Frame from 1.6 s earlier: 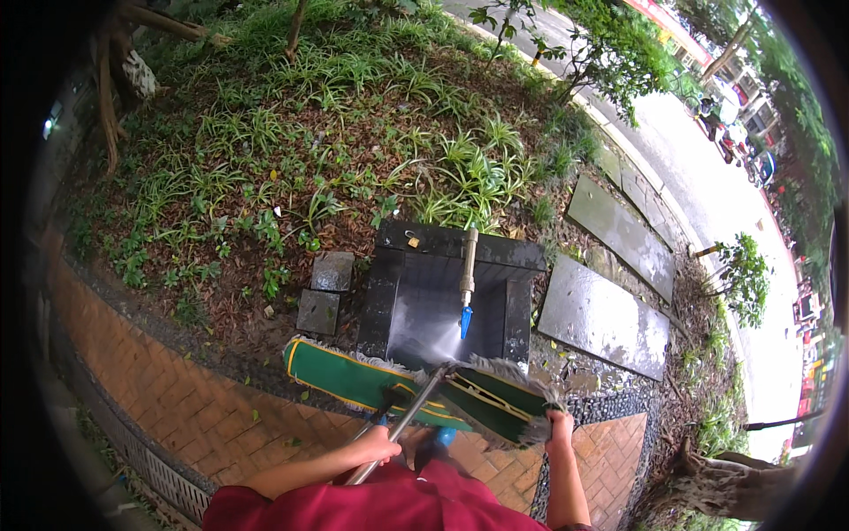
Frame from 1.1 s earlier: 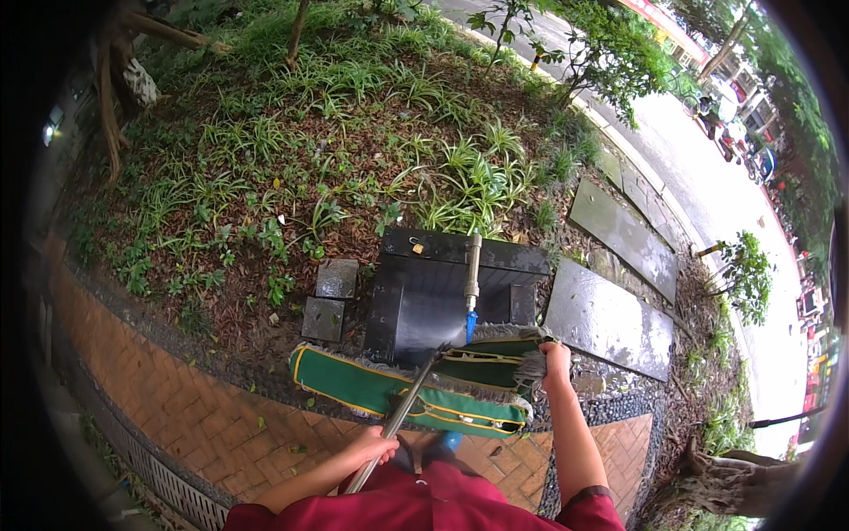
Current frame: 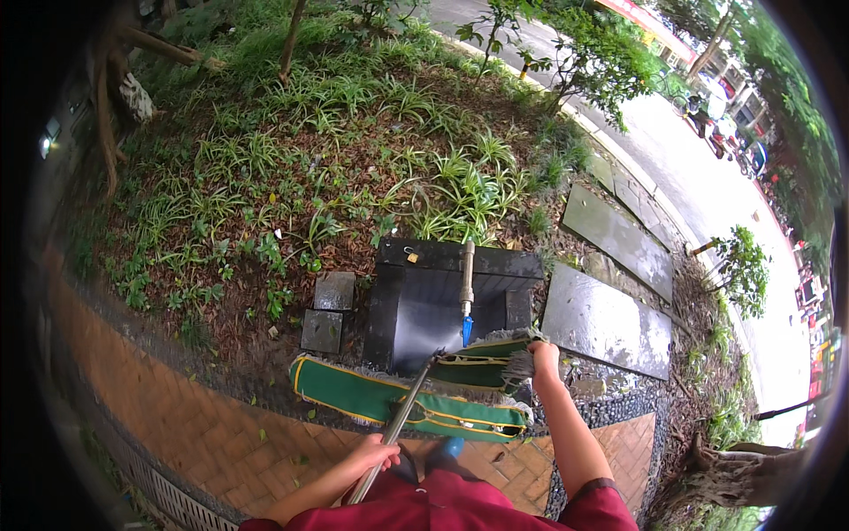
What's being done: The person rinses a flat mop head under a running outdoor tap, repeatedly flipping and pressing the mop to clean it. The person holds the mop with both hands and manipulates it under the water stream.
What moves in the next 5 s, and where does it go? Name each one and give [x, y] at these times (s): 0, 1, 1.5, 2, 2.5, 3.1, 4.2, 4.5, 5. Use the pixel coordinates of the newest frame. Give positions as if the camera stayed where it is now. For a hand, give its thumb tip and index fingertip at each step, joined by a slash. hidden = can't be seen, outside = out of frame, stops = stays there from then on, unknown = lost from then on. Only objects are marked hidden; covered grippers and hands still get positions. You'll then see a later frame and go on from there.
green flat mop with grey fringe and steel handle: [454, 361] [464, 390] [495, 405] [468, 392] [488, 398] [480, 387] [436, 388] [435, 398] [454, 381]
left hand: [398, 449]/[396, 452] [403, 465]/[397, 467] [417, 493]/[402, 488] [412, 464]/[406, 468] [417, 486]/[409, 482] [417, 469]/[415, 473] [413, 406]/[404, 394] [404, 419]/[394, 411] [414, 397]/[413, 396]
right hand: [531, 346]/[529, 346] [537, 406]/[537, 402] [603, 431]/[601, 426] [543, 416]/[541, 411] [593, 426]/[593, 422] [553, 385]/[552, 382] [420, 445]/[414, 447] [414, 441]/[407, 444] [430, 426]/[425, 428]

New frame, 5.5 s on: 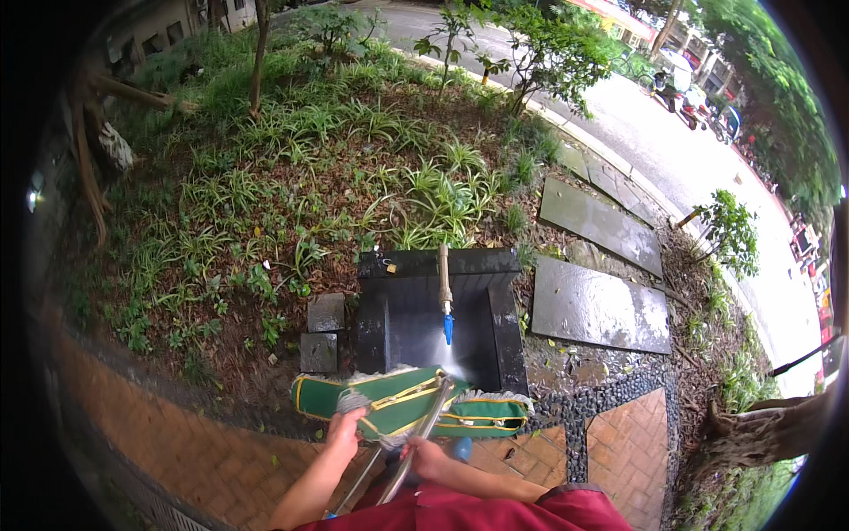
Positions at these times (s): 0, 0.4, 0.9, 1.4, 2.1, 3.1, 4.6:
green flat mop with grey fringe and steel handle: [422, 389] [426, 389] [446, 386] [455, 396] [433, 398] [431, 409] [432, 390]
left hand: [364, 412]/[365, 405] [368, 405]/[370, 398] [410, 400]/[402, 391] [447, 427]/[440, 414] [404, 429]/[400, 426] [410, 467]/[406, 474] [396, 452]/[391, 459]
right hand: [408, 439]/[408, 442] [403, 436]/[401, 441] [423, 423]/[417, 423] [446, 398]/[457, 400] [477, 419]/[476, 415] [477, 433]/[476, 428] [488, 406]/[484, 401]

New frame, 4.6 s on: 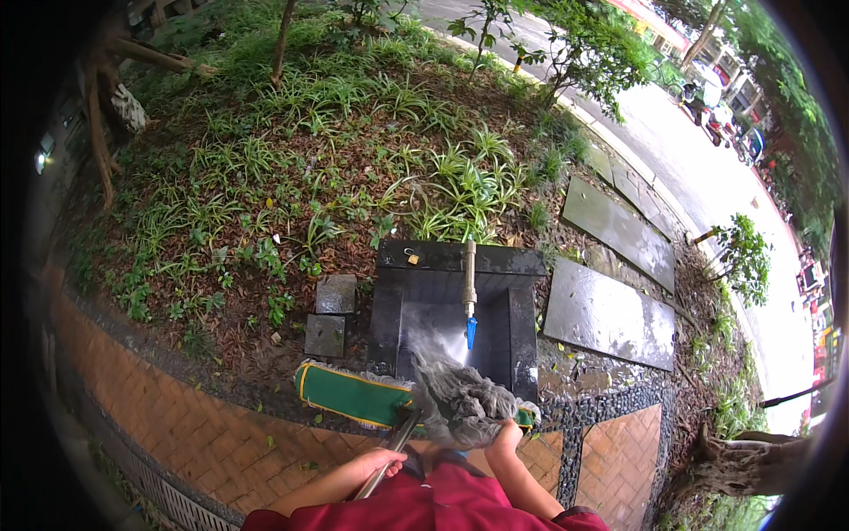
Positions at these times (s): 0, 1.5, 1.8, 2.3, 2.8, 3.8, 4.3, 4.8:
green flat mop with grey fringe and steel handle: [448, 394] [467, 405] [452, 393] [453, 395] [482, 409] [493, 379] [440, 400] [463, 415]
left hand: [406, 456]/[400, 463] [407, 476]/[406, 480] [411, 459]/[404, 465] [405, 465]/[399, 471] [417, 484]/[420, 487] [440, 446]/[437, 451] [407, 466]/[404, 473] [424, 470]/[412, 451]
right hand: [502, 415]/[499, 409] [532, 420]/[526, 415] [514, 404]/[513, 401] [503, 420]/[501, 415] [566, 420]/[560, 413] [573, 378]/[559, 372] [496, 432]/[490, 424] [521, 411]/[509, 407]

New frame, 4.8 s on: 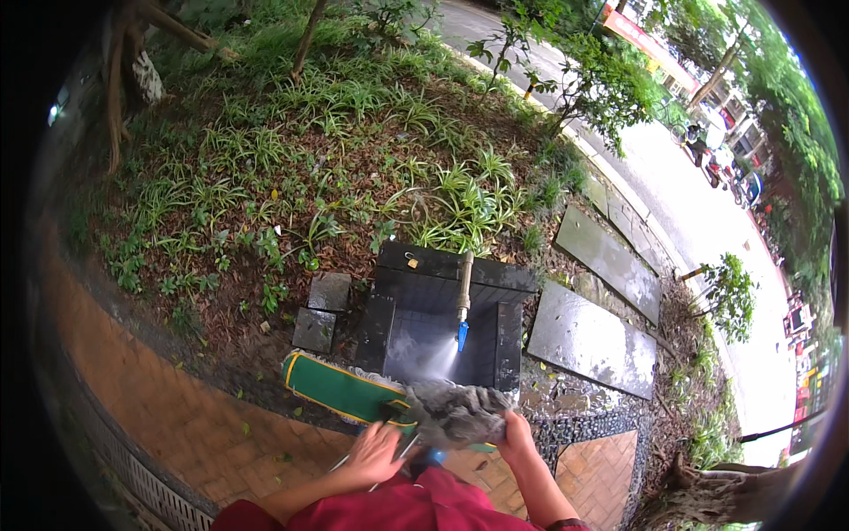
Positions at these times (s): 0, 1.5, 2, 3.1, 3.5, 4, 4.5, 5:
green flat mop with grey fringe and steel handle: [448, 412] [398, 393] [405, 390] [383, 392] [405, 391] [405, 389] [372, 390] [402, 391]
left hand: [408, 461]/[398, 442] [325, 429]/[317, 407] [355, 417]/[349, 402] [288, 423]/[289, 414] [329, 422]/[327, 409] [333, 413]/[333, 401] [267, 419]/[269, 411] [334, 413]/[334, 403]
right hand: [505, 411]/[493, 407] [386, 441]/[384, 439] [395, 427]/[397, 430] [355, 443]/[354, 448] [383, 436]/[380, 440] [393, 427]/[393, 429] [347, 444]/[345, 449] [385, 431]/[384, 433]

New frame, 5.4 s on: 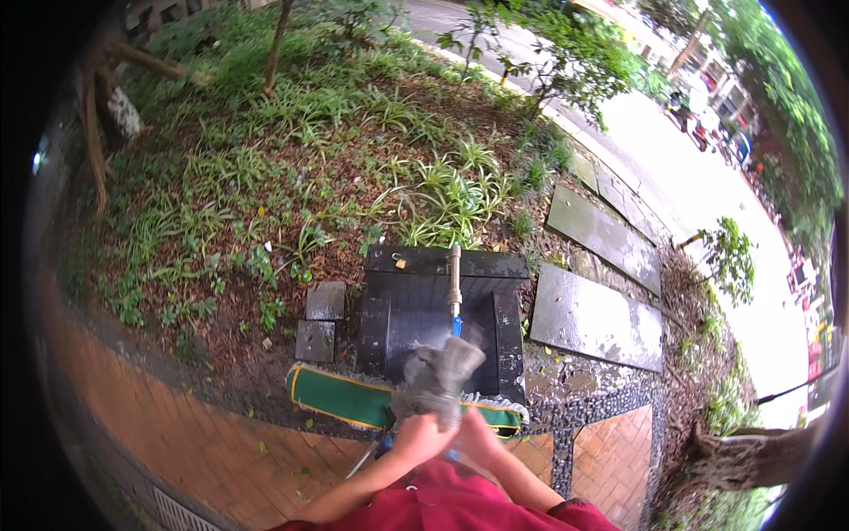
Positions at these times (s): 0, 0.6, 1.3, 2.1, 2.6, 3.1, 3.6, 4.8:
green flat mop with grey fringe and steel handle: [432, 382] [443, 392] [460, 417] [449, 374] [466, 415] [456, 381] [481, 375] [421, 390]
left hand: [456, 428]/[444, 418] [386, 438]/[388, 433] [410, 490]/[405, 497] [409, 436]/[413, 441] [414, 483]/[408, 490] [418, 440]/[413, 448] [430, 434]/[429, 442] [407, 416]/[407, 409]
right hand: [466, 411]/[442, 417] [499, 405]/[495, 398] [548, 430]/[540, 424] [498, 386]/[493, 386] [533, 434]/[528, 430] [504, 402]/[503, 400] [536, 378]/[531, 372] [396, 432]/[385, 437]

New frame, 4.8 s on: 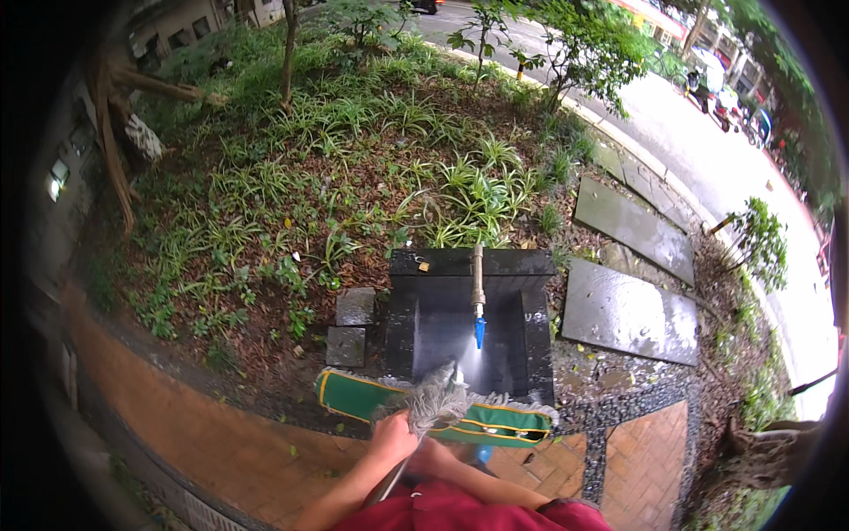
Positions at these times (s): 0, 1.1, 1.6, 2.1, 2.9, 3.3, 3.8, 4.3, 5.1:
green flat mop with grey fringe and steel handle: [435, 398] [406, 408] [428, 400] [430, 386] [461, 405] [457, 414] [463, 398] [467, 381] [468, 401]
left hand: [416, 425]/[416, 419] [329, 450]/[333, 436] [363, 431]/[363, 418] [408, 410]/[408, 399] [407, 446]/[407, 436] [439, 470]/[430, 482] [437, 460]/[432, 468] [427, 459]/[433, 464] [425, 479]/[418, 486]
right hand: [417, 441]/[407, 446] [392, 458]/[395, 459] [422, 438]/[421, 440] [430, 442]/[428, 446] [508, 406]/[502, 404] [526, 431]/[523, 424] [530, 416]/[525, 412] [534, 371]/[523, 368] [538, 412]/[530, 409]

